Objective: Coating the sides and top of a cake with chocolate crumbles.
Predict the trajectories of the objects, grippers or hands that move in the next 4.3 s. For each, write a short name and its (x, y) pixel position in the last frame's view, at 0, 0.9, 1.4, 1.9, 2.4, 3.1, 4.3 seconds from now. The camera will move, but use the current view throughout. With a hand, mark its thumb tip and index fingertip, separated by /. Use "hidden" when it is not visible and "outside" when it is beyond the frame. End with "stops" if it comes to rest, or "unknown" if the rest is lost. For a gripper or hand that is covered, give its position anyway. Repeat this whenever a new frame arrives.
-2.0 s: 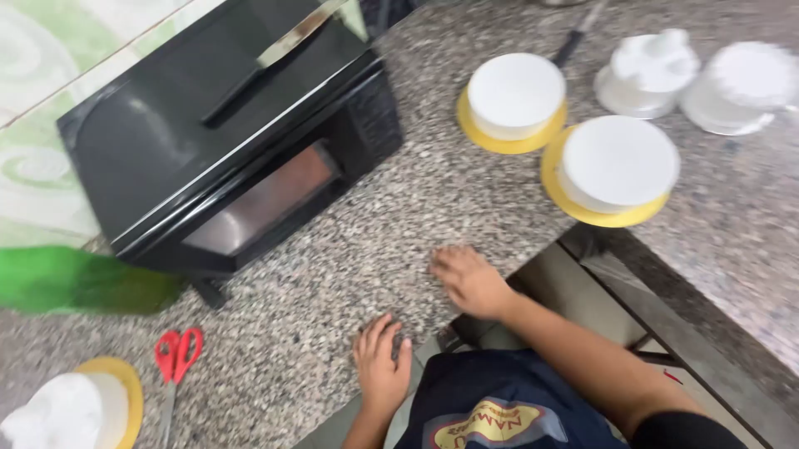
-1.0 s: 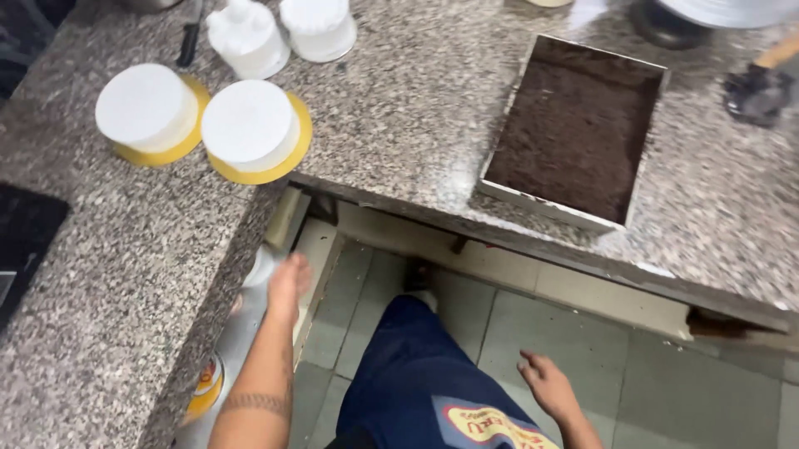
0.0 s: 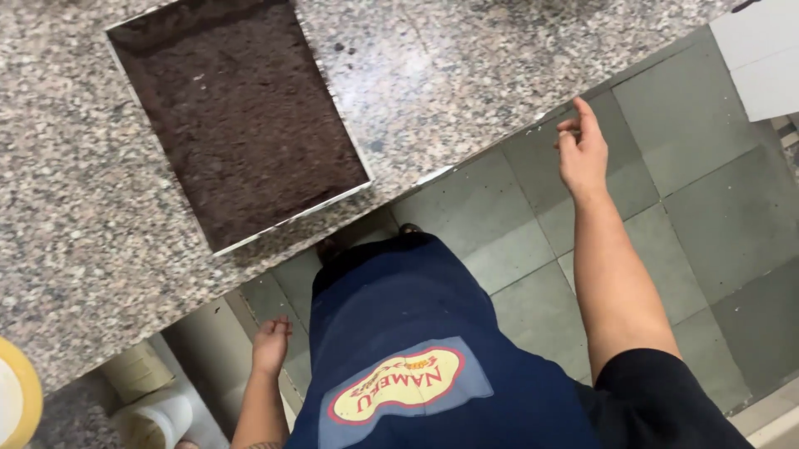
dark crumpled cloth: outside outside outside (578, 18) (530, 116) (628, 59) hidden
left hand: (285, 318)/(290, 322) (297, 312)/(301, 311) (286, 330)/(291, 331) (313, 316)/(321, 314) (332, 311)/(337, 312) (348, 364)/(355, 362) outside/(125, 444)
right hand: (567, 134)/(575, 99) (535, 95)/(530, 83) outside (590, 74)/(603, 43) (514, 139)/(517, 113) (630, 73)/(604, 53) (430, 256)/(424, 250)

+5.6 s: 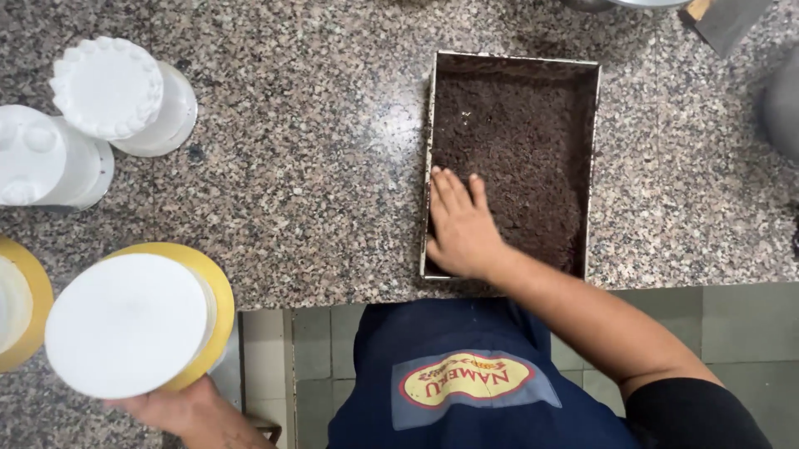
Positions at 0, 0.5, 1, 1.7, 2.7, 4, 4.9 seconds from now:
round frosted cake on gold board: (137, 322) (136, 270) (192, 257) (211, 249) (245, 229) (408, 215) (407, 131)
rectangular metal tray of chocolate crumbles: (511, 167) (489, 186) (502, 186) stops
left hand: (99, 400)/(105, 340) (99, 327)/(107, 267) (149, 307)/(159, 254) (164, 302)/(173, 244) (198, 280)/(206, 228) (319, 200)/(361, 178) (320, 142)/(355, 112)
right hand: (429, 240)/(437, 182) (450, 270)/(426, 213) (464, 265)/(442, 205) (481, 285)/(448, 229) (468, 265)/(445, 208) (574, 153)/(478, 131) (575, 124)/(569, 100)

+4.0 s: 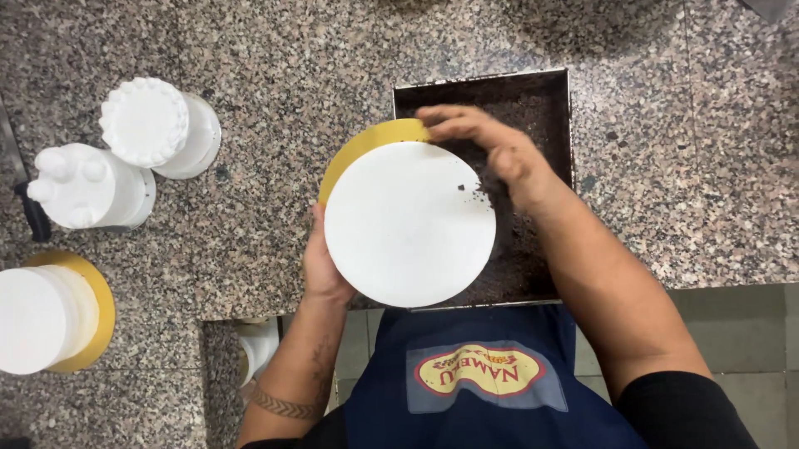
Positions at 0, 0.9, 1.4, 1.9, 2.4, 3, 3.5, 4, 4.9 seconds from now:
round frosted cake on gold board: (408, 217) (401, 137) (377, 131) (366, 156) (405, 177) (437, 100) (417, 113) (372, 127) (422, 176)
left hand: (313, 207)/(356, 185) (297, 157)/(338, 126) (286, 155)/(320, 129) (315, 196)/(333, 171) (334, 194)/(365, 173) (334, 129)/(369, 103) (306, 147)/(347, 112) (320, 163)/(341, 140) (337, 160)/(371, 143)
right hand: (506, 158)/(435, 139) (547, 124)/(536, 100) (467, 235)/(468, 172) (525, 165)/(512, 135) (519, 126)/(465, 84) (523, 101)/(511, 87) (527, 129)/(519, 95) (493, 254)/(483, 210) (545, 78)/(516, 60)

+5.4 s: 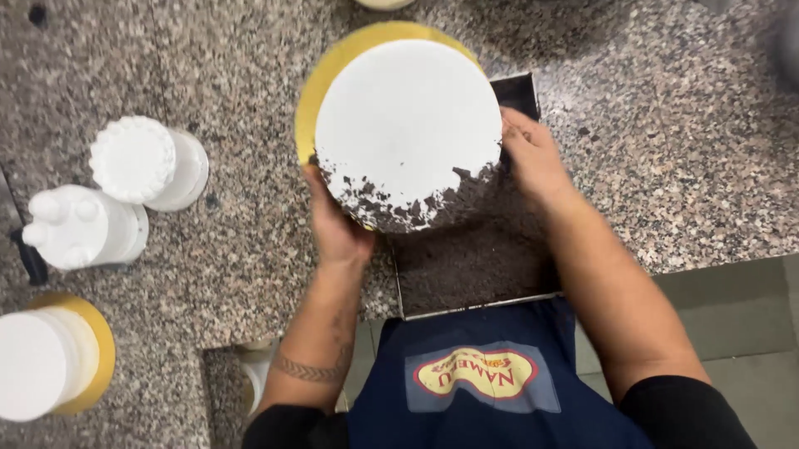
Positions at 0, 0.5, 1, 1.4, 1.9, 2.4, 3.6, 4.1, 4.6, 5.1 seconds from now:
round frosted cake on gold board: (403, 130) (376, 129) (360, 166) (395, 177) (426, 158) (404, 127) (410, 161) (436, 156) (399, 132) (389, 143)
left hand: (305, 169)/(326, 140) (288, 167)/(319, 136) (305, 206)/(326, 181) (324, 209)/(356, 182) (330, 130)/(376, 123) (302, 159)/(331, 129) (326, 199)/(356, 179) (337, 137)/(379, 126) (300, 168)/(329, 146) (304, 172)/(335, 146)
right hand: (495, 121)/(476, 116) (447, 181)/(437, 139) (498, 201)/(489, 176) (508, 128)/(470, 97) (502, 100)/(487, 101) (563, 107)/(537, 63) (552, 111)/(511, 77) (513, 86)/(494, 102) (526, 141)/(528, 84) (458, 217)/(445, 168)

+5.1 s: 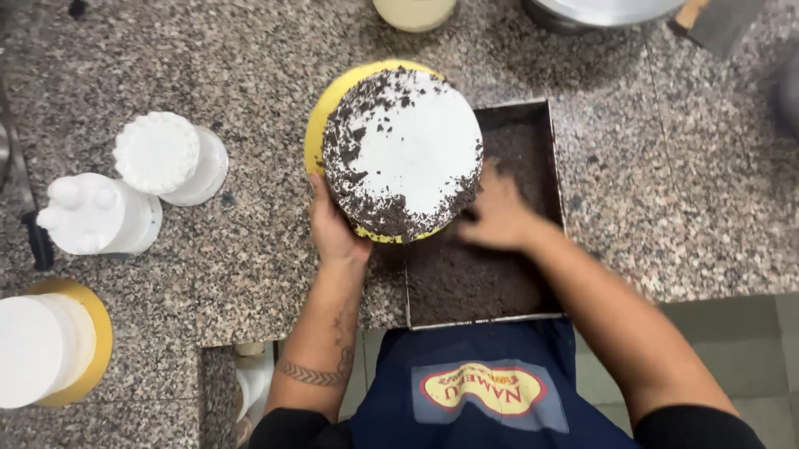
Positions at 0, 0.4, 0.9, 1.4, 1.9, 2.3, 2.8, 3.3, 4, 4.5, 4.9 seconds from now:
round frosted cake on gold board: (397, 151) (388, 163) (429, 174) (446, 170) (431, 136) (387, 128) (393, 149) (417, 166) (409, 142) (413, 133) (416, 134)
left hand: (313, 173)/(343, 150) (319, 194)/(344, 175) (344, 193)/(378, 173) (358, 135)/(399, 136) (332, 147)/(358, 127) (298, 147)/(323, 127) (302, 185)/(337, 159) (332, 175)/(363, 152) (314, 149)/(349, 134) (338, 145)/(372, 157) (330, 147)/(359, 130)
right hand: (456, 229)/(446, 180) (492, 258)/(478, 227) (546, 122)/(525, 97) (522, 119)/(497, 128) (590, 130)/(570, 95) (462, 248)/(460, 194) (532, 169)/(521, 147) (536, 99)/(501, 70) (478, 246)/(477, 210) (513, 206)/(464, 192) (548, 124)/(518, 96)

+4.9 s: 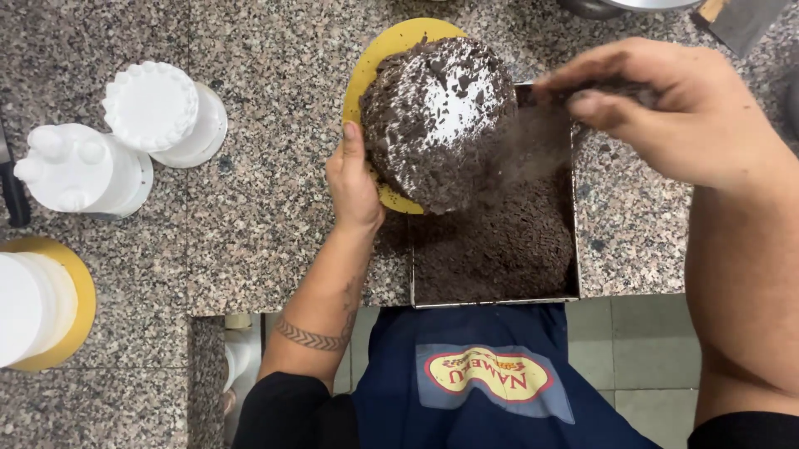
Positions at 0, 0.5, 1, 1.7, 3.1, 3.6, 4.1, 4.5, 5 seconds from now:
round frosted cake on gold board: (433, 120) (444, 123) (464, 140) (404, 127) (428, 109) (427, 102) (416, 116) (430, 134) (451, 97)
left hand: (346, 125)/(375, 111) (336, 124)/(371, 110) (365, 99)/(413, 99) (306, 140)/(329, 119) (326, 141)/(346, 120) (323, 135)/(335, 115) (319, 127)/(347, 108) (334, 139)/(365, 129) (342, 116)/(366, 87)
right hand: (578, 116)/(550, 86) (572, 144)/(562, 111) (538, 122)/(517, 112) (514, 258)/(484, 234) (533, 114)/(521, 99) (532, 141)/(526, 109) (516, 257)/(487, 237) (585, 71)/(563, 30) (566, 140)/(557, 109)

